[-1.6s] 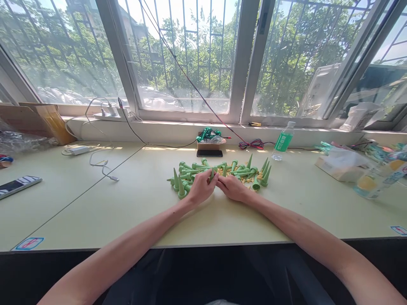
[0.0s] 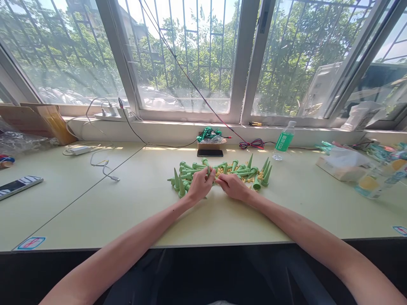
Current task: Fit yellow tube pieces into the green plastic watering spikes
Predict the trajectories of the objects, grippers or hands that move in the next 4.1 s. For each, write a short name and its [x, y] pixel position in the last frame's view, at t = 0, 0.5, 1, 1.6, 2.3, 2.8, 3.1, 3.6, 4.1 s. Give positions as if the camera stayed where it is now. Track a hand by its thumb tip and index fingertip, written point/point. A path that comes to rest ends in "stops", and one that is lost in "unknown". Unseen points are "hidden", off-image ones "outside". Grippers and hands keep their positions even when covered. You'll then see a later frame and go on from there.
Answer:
right hand: [217, 180]/[223, 187] [216, 182]/[222, 188] [214, 185]/[222, 189] [212, 187]/[220, 190] stops

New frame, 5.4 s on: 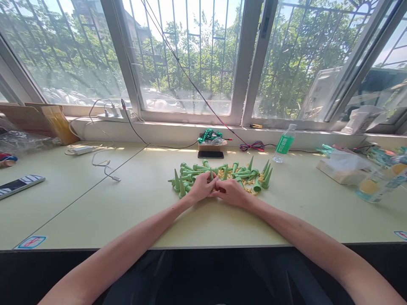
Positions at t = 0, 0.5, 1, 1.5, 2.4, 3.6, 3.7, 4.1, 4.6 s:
green plastic watering spike: [212, 176] [212, 177] [215, 178] [216, 178] [226, 181] [225, 182] [225, 182] [222, 178] [222, 180]
left hand: [219, 178]/[216, 182] [220, 179]/[216, 184] [222, 178]/[215, 185] [222, 179]/[214, 186] [227, 186]/[223, 190] [226, 190]/[226, 191] [225, 190]/[225, 192] [224, 185]/[224, 187] [226, 184]/[226, 184]
right hand: [211, 194]/[219, 195] [216, 183]/[221, 191] [230, 168]/[230, 162] [227, 169]/[224, 165] [227, 169]/[225, 168] [226, 170]/[225, 167] [229, 168]/[227, 163] [225, 173]/[223, 175] [226, 173]/[226, 178]

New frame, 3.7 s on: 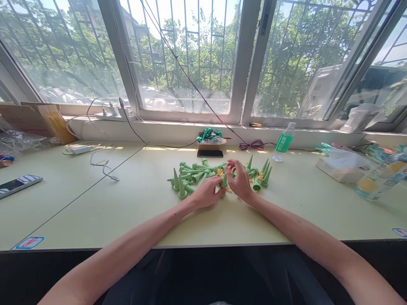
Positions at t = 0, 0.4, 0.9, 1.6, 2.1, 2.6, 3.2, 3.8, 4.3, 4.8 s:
left hand: [225, 189]/[224, 191] [223, 184]/[224, 186] [225, 183]/[225, 183] [225, 184]/[227, 177] [222, 184]/[224, 175] [223, 186]/[225, 170] [223, 185]/[225, 172] [223, 186]/[225, 174] [223, 187]/[226, 176] [223, 188]/[228, 178]
right hand: [228, 167]/[227, 162] [224, 172]/[222, 174] [225, 172]/[225, 177] [239, 162]/[237, 162] [240, 158]/[237, 158] [240, 158]/[236, 157] [238, 160]/[236, 161] [239, 160]/[236, 162] [239, 160]/[236, 163] [238, 159]/[237, 157]

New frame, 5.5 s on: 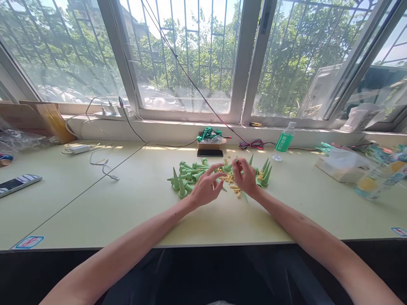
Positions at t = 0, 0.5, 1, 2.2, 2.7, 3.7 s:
left hand: [223, 182]/[228, 179] [223, 183]/[226, 184] [223, 184]/[227, 186] [222, 187]/[226, 188] [224, 191]/[230, 193] [231, 163]/[236, 160]
right hand: [234, 164]/[232, 165] [246, 155]/[244, 154] [242, 159]/[241, 162] [241, 160]/[242, 160] [226, 168]/[227, 173] [215, 184]/[216, 184]

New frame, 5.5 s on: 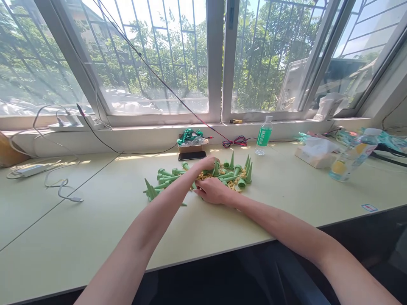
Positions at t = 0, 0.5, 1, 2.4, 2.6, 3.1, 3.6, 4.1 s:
green plastic watering spike: hidden [210, 173] [211, 173] [209, 160] [223, 155] hidden hidden hidden
left hand: [216, 169]/[219, 167] [208, 168]/[213, 167] [210, 170]/[213, 170] [188, 176]/[190, 172] [193, 179]/[192, 176] [200, 178]/[201, 175] [204, 186]/[206, 188] [200, 184]/[206, 187]
right hand: [197, 190]/[199, 189] [196, 191]/[200, 191] [196, 191]/[200, 192] [212, 167]/[214, 170] [224, 161]/[226, 163] [223, 165]/[224, 168] [209, 182]/[209, 184] [206, 184]/[207, 185]

